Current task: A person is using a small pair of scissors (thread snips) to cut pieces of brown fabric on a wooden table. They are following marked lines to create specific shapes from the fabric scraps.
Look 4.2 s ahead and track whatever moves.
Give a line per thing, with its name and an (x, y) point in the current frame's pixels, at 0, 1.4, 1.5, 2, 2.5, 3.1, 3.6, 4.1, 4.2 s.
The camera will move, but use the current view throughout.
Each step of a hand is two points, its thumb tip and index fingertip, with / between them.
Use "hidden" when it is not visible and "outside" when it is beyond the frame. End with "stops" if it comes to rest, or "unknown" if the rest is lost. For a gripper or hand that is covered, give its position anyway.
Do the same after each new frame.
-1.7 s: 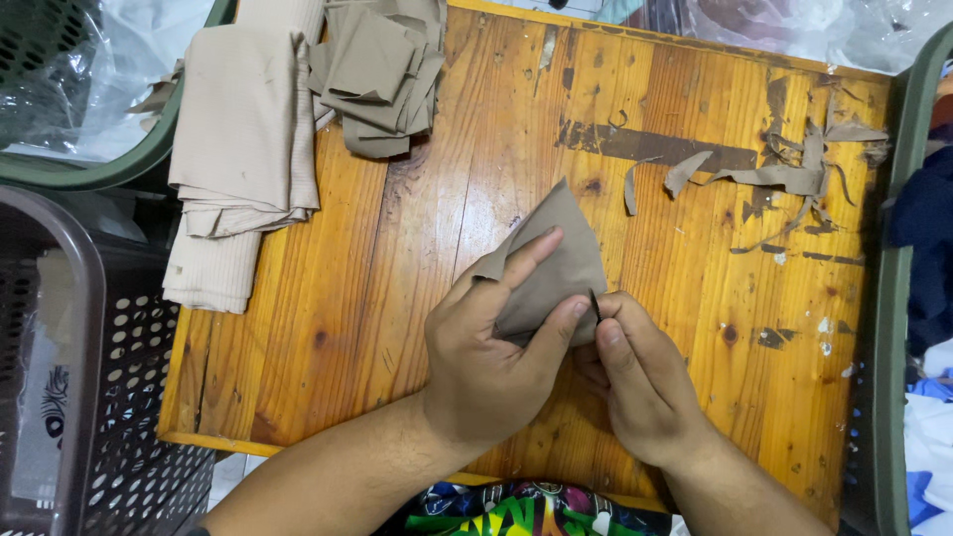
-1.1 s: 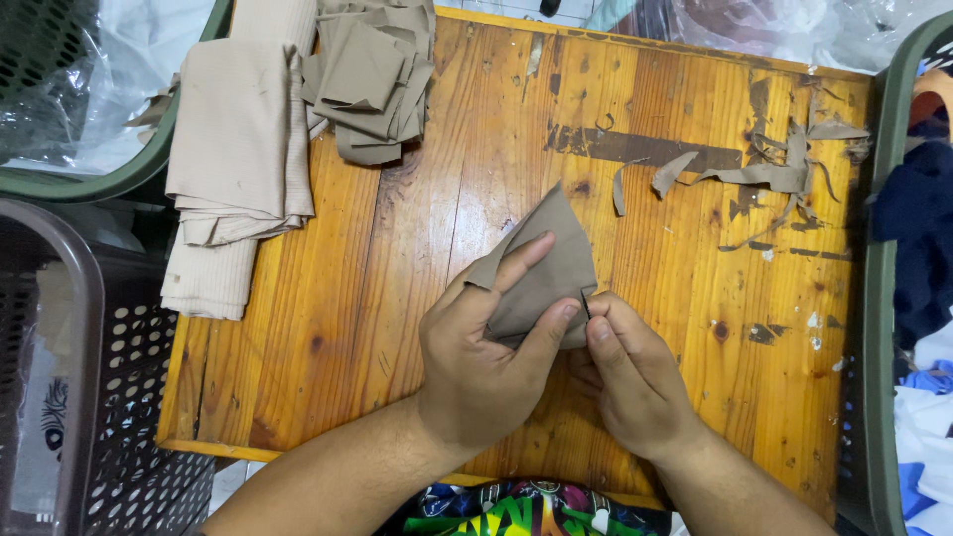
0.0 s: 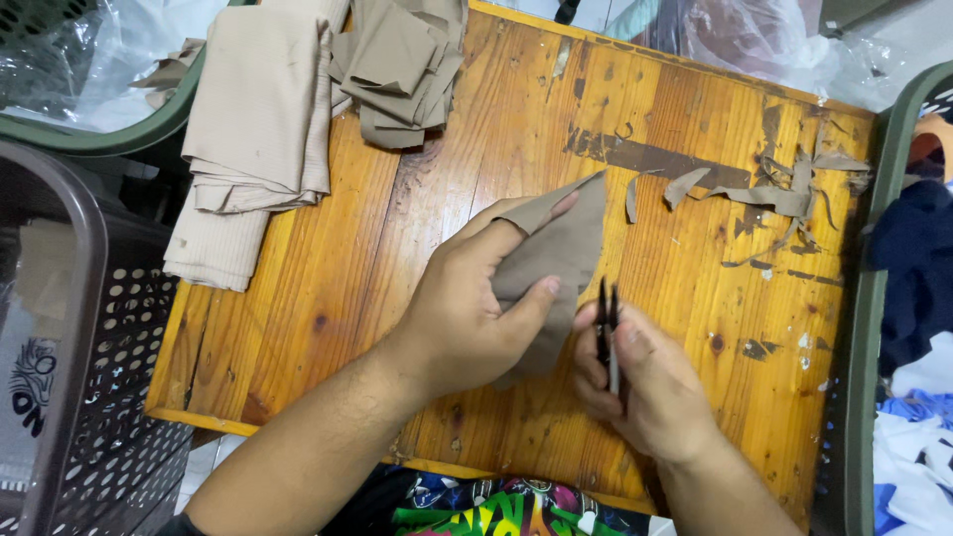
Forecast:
black thread snips: (608, 335) (593, 337) (595, 336) (597, 336) (646, 325) (738, 265) (758, 142) (655, 197) (662, 196)
large brown fabric piece: (554, 268) (574, 266) (577, 264) (580, 267) (605, 253) (631, 224) (670, 123) (598, 200) (599, 195)
left hand: (551, 283)/(570, 193) (563, 304)/(591, 214) (566, 304)/(592, 212) (569, 308)/(595, 212) (583, 306)/(581, 200) (622, 212)/(655, 186) (694, 137)/(720, 86) (610, 198)/(622, 162) (613, 195)/(623, 168)
right hand: (627, 329)/(579, 325) (608, 323)/(569, 344) (610, 322)/(571, 344) (608, 324)/(580, 349) (599, 330)/(628, 327) (678, 263)/(679, 256) (688, 144)/(698, 143) (618, 203)/(627, 197) (624, 202)/(633, 189)

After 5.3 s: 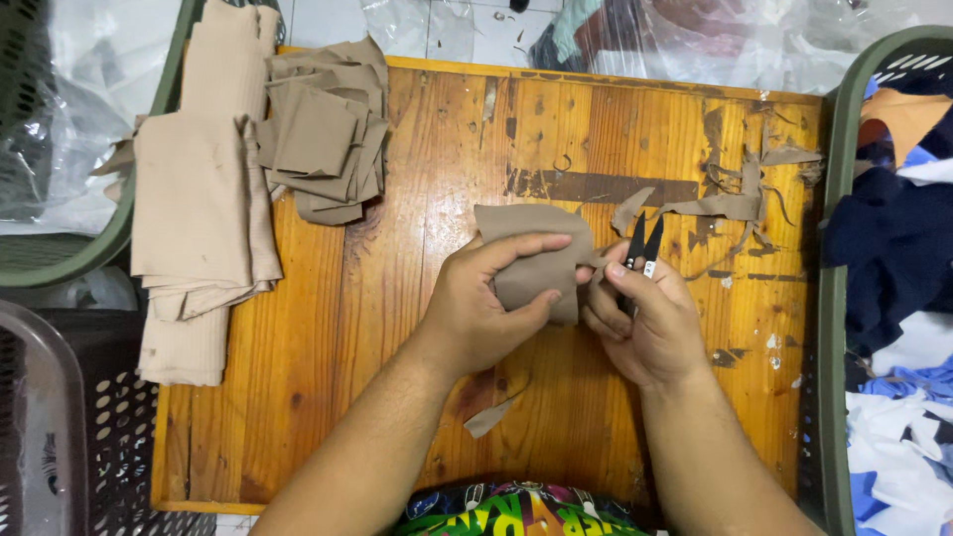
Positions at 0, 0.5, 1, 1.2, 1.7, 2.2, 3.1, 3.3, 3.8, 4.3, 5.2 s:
black thread snips: (642, 259) (615, 289) (579, 316) (579, 314) (577, 312) stops
large brown fabric piece: (536, 262) (518, 245) (503, 234) (508, 238) (515, 244) (515, 246) (518, 249) stops
squarish brown fabric offcut: hidden (570, 281) (596, 266) stops
left hand: (560, 291)/(565, 238) (541, 273)/(541, 216) (537, 260)/(527, 209) (547, 264)/(535, 213) (553, 267)/(543, 218) (551, 265)/(540, 219) (551, 272)/(541, 222) (555, 273)/(541, 216) (561, 278)/(541, 218) (554, 278)/(541, 221) (553, 278)/(542, 223)
right hand: (607, 267)/(602, 261) (631, 265)/(587, 279) (589, 296)/(553, 323) (590, 293)/(556, 323) (583, 292)/(554, 314) (580, 290)/(546, 314) (586, 293)/(554, 318) (588, 295)/(555, 319) (589, 297)/(556, 320) (582, 300)/(566, 325) (586, 302)/(565, 329)

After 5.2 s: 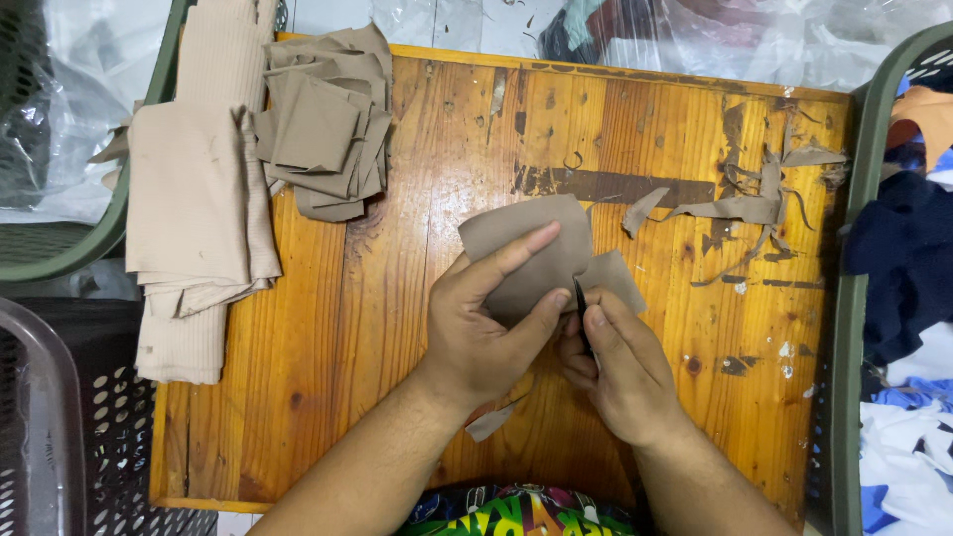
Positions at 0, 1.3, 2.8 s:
left hand: (560, 288)/(550, 231) (569, 296)/(562, 241) (568, 299)/(567, 241)

